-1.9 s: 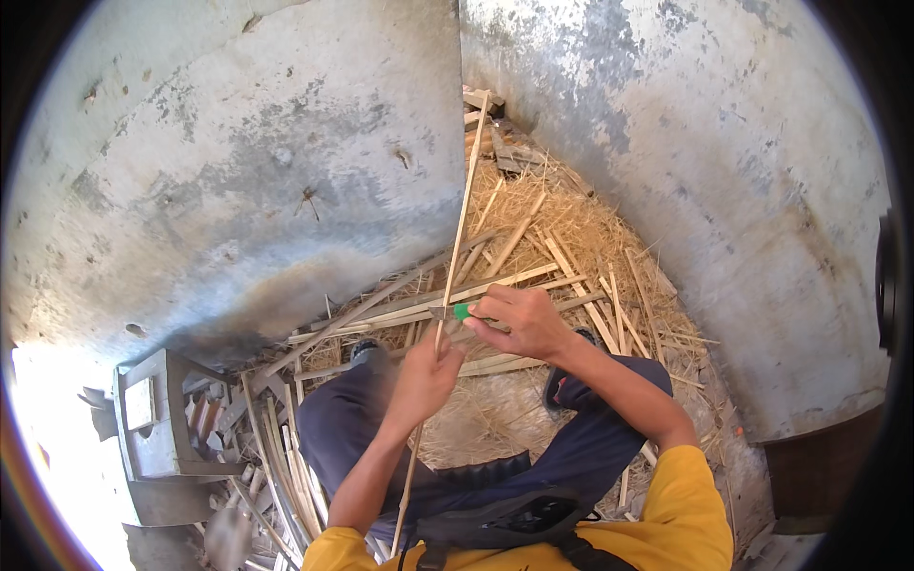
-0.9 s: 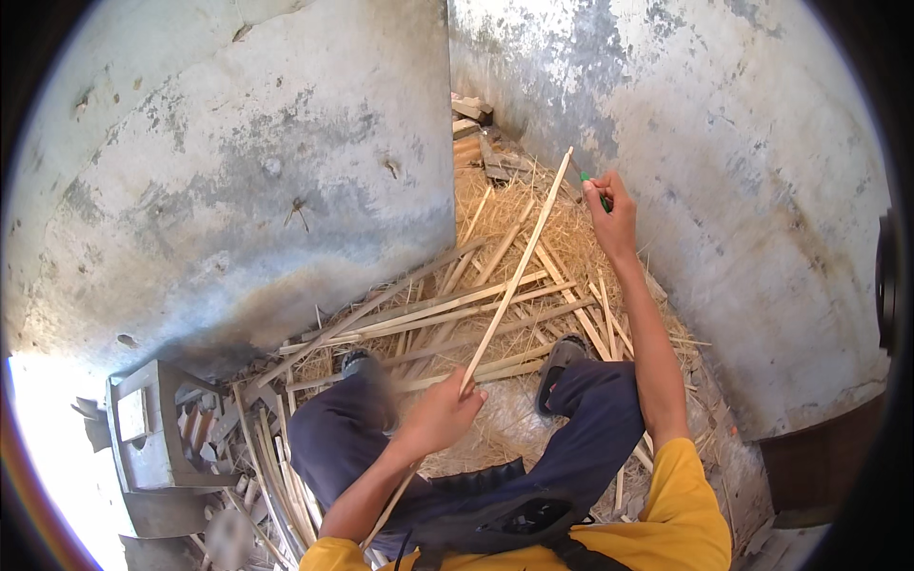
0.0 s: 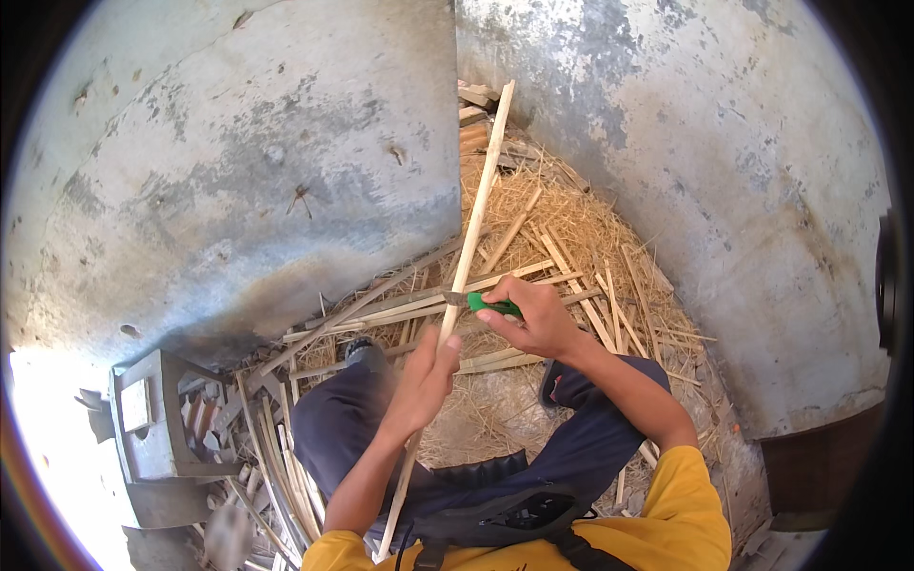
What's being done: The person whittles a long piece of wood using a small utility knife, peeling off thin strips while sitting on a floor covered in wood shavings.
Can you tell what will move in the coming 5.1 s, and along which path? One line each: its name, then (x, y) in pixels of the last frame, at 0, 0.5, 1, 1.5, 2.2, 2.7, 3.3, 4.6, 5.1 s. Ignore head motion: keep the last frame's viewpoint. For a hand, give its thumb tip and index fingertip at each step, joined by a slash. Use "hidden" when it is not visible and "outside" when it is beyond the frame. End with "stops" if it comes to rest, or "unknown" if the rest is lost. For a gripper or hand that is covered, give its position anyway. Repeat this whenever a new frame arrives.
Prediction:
long flat bamboo strip: (450, 320) (447, 315) (446, 317) (444, 323) (460, 330) (463, 335) (469, 327) (462, 329) (460, 331)
green utility knife: (490, 304) (478, 321) (470, 330) (476, 308) (534, 232) (551, 204) (551, 211) (540, 206) (539, 201)
left hand: (454, 338)/(450, 355) (465, 349)/(452, 353) (470, 354)/(451, 361) (465, 352)/(443, 359) (473, 366)/(452, 371) (476, 366)/(456, 369) (462, 341)/(459, 368) stops
right hand: (482, 316)/(493, 298) (477, 333)/(484, 319) (469, 343)/(475, 331) (473, 323)/(478, 313) (528, 235)/(538, 234) (541, 206)/(550, 204) (542, 211)/(544, 208) (529, 209)/(532, 197) (527, 202)/(532, 192)

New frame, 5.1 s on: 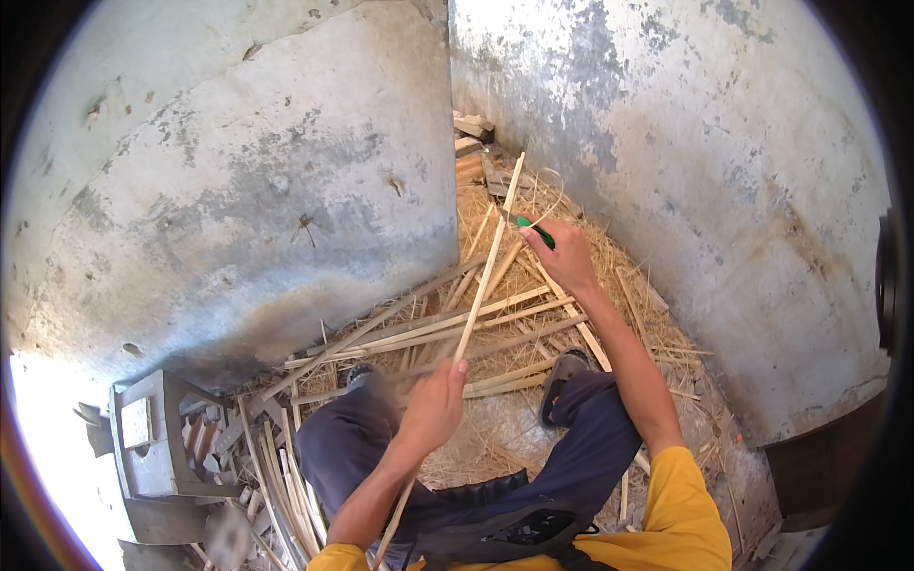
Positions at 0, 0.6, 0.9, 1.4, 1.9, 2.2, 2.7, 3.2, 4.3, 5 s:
long flat bamboo strip: (460, 353) (463, 355) (464, 351) (471, 353) (466, 359) (475, 356) (463, 348) (452, 344) (444, 346) (477, 362)
green utility knife: (533, 228) (534, 232) (603, 214) (547, 235) (545, 233) (612, 222) (540, 263) (489, 334) (492, 321) (585, 215)
left hand: (462, 363)/(453, 380) (462, 365)/(456, 386) (460, 366)/(455, 391) (466, 369)/(460, 397) (468, 374)/(456, 395) (474, 378)/(466, 396) (473, 370)/(456, 375) (473, 375)/(455, 369) (453, 370)/(436, 375) (478, 395)/(457, 394)
right hand: (521, 230)/(526, 220) (527, 229)/(529, 217) (592, 201)/(589, 199) (537, 238)/(540, 230) (538, 228)/(540, 222) (605, 211)/(601, 217) (532, 267)/(532, 259) (480, 348)/(482, 328) (481, 328)/(484, 311) (572, 207)/(572, 211)

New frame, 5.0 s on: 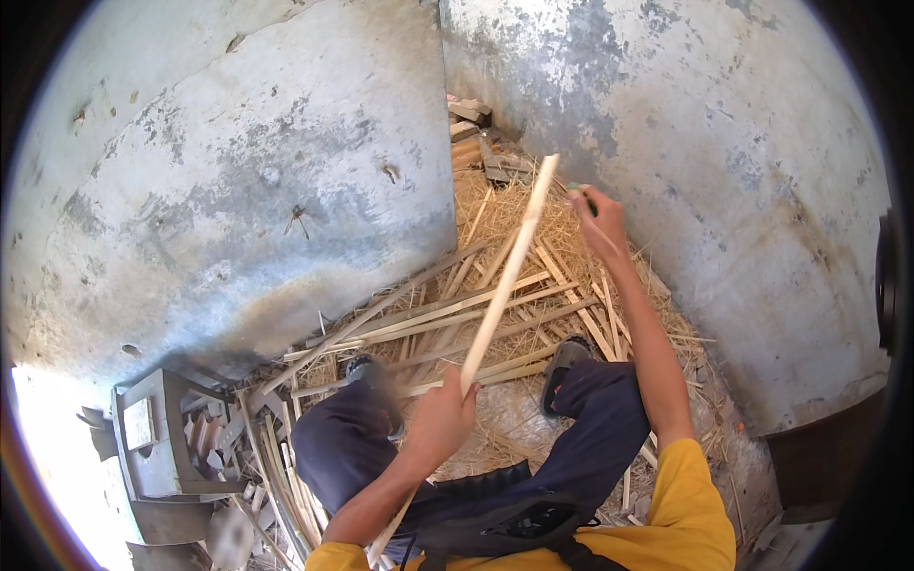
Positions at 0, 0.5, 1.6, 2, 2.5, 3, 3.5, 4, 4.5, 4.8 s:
long flat bamboo strip: (476, 354) (472, 346) (477, 341) (450, 332) (446, 333) (455, 346) (460, 354) (457, 355) (466, 357) (472, 351)
green utility knife: (586, 200) hidden (556, 243) (489, 324) (482, 329) (512, 266) (533, 228) (533, 225) (608, 204) (583, 215)
left hand: (477, 387)/(455, 387) (482, 374)/(457, 380) (482, 374)/(465, 380) (459, 360)/(451, 366) (461, 360)/(444, 359) (470, 365)/(449, 373) (477, 370)/(454, 372) (474, 366)/(452, 371) (478, 376)/(453, 380) (485, 374)/(457, 378)
right hand: (572, 192)/(571, 196) (555, 269)/(561, 278) (521, 245)/(521, 229) (480, 337)/(484, 315) (473, 341)/(475, 320) (500, 275)/(503, 260) (522, 233)/(525, 224) (521, 230)/(526, 219) (597, 194)/(598, 199) (561, 209)/(556, 212)

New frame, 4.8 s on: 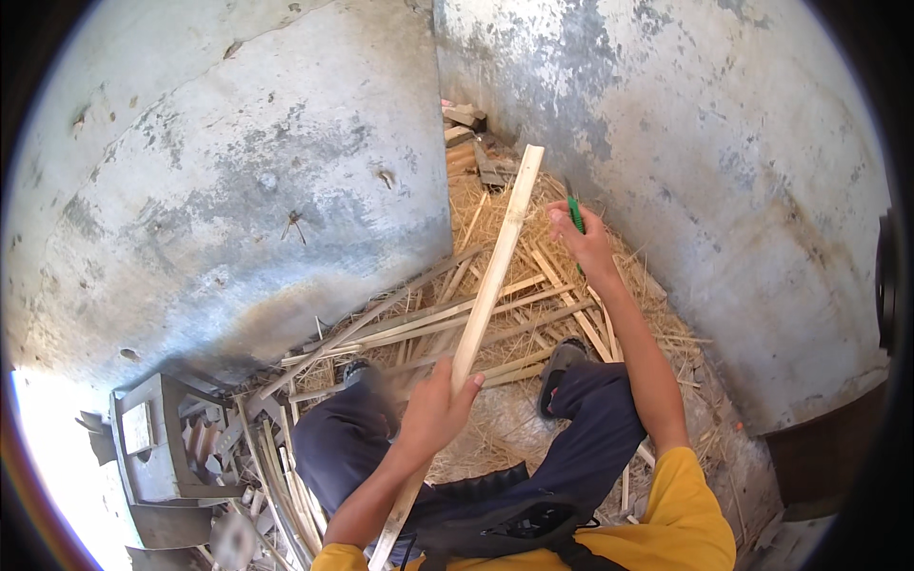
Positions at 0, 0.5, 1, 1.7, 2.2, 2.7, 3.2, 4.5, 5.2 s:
long flat bamboo strip: (467, 353) (469, 360) (463, 360) (473, 359) (462, 364) (451, 361) (451, 363) (441, 355) (456, 346)
green utility knife: (576, 217) (560, 230) (584, 215) (553, 245) (523, 258) (493, 300) (503, 280) (627, 318) (565, 432)
left hand: (480, 375)/(453, 380) (486, 384)/(457, 379) (472, 382)/(451, 380) (475, 395)/(466, 379) (468, 368)/(474, 371) (451, 357)/(467, 366) (452, 361)/(466, 376) (443, 346)/(455, 366) (457, 340)/(466, 360)
right hand: (554, 211)/(549, 214) (528, 227)/(527, 231) (546, 213)/(547, 213) (510, 246)/(512, 231) (503, 261)/(496, 254) (483, 316)/(490, 296) (490, 296)/(498, 277) (622, 320)/(625, 313) (580, 426)/(583, 421)

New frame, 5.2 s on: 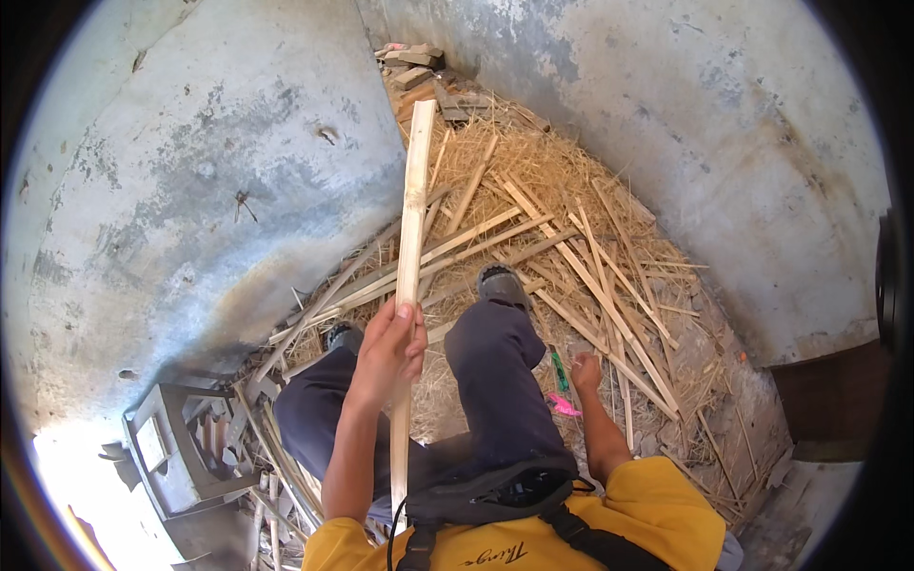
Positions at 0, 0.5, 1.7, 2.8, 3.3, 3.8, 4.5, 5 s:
long flat bamboo strip: (406, 307) (407, 309) (403, 311) (402, 313) (399, 316) (398, 323) (390, 331) (384, 323)
pink-handled kitchen knife: (567, 410) (567, 410) (567, 410) hidden hidden hidden (483, 238) (399, 269)
small pink cutter: (558, 400) hidden (564, 387) (564, 381) (564, 381) (564, 381) hidden hidden
left hand: (405, 301)/(420, 320) (406, 302)/(422, 321) (404, 304)/(418, 323) (405, 305)/(419, 324) (403, 308)/(418, 328) (401, 314)/(416, 333) (402, 322)/(408, 336) (403, 315)/(407, 323)
right hand: (577, 363)/(579, 357) (552, 409)/(560, 398) (568, 374)/(569, 374) (544, 415)/(558, 403) (569, 397)/(581, 371) (615, 339)/(627, 299) (480, 240)/(488, 219) (409, 275)/(420, 266)

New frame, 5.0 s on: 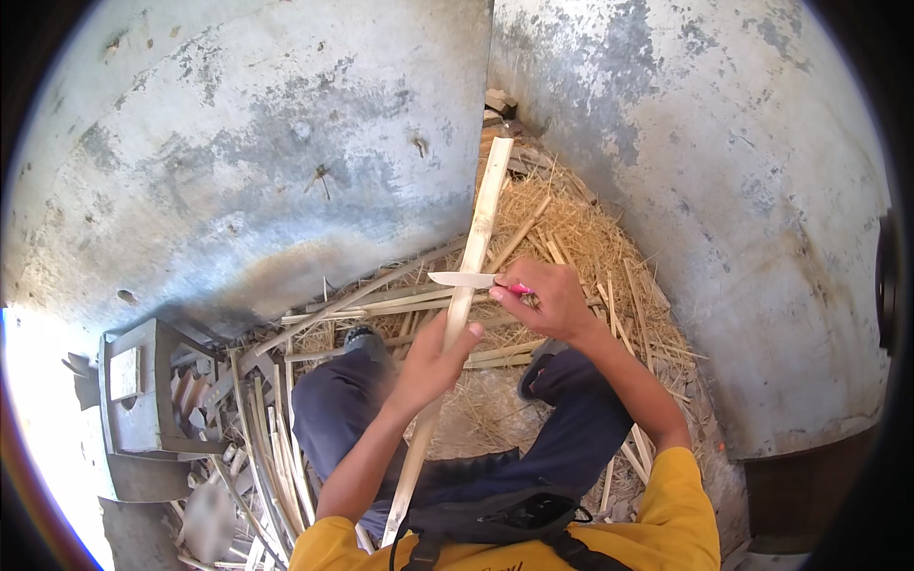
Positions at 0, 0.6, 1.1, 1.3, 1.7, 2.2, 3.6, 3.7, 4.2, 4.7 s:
long flat bamboo strip: (456, 328) (458, 330) (466, 336) (469, 338) (464, 337) (463, 331) (471, 336) (473, 338) (472, 343) (479, 346)
pink-handled kitchen knife: (497, 283) (529, 250) (544, 228) (542, 247) (510, 288) (524, 259) (523, 265) (552, 226) (540, 253) (567, 213)
left hand: (479, 325)/(473, 334) (477, 325)/(469, 342) (483, 334)/(475, 346) (487, 339)/(484, 351) (482, 334)/(469, 358) (477, 334)/(468, 355) (487, 339)/(472, 349) (491, 341)/(476, 351) (492, 345)/(476, 345) (499, 350)/(478, 359)
right hand: (497, 292)/(507, 287) (524, 256)/(531, 259) (541, 234)/(547, 240) (537, 254)/(542, 256) (511, 292)/(518, 290) (520, 268)/(529, 269) (522, 272)/(527, 272) (545, 239)/(548, 241) (542, 255)/(549, 260) (562, 228)/(568, 235)

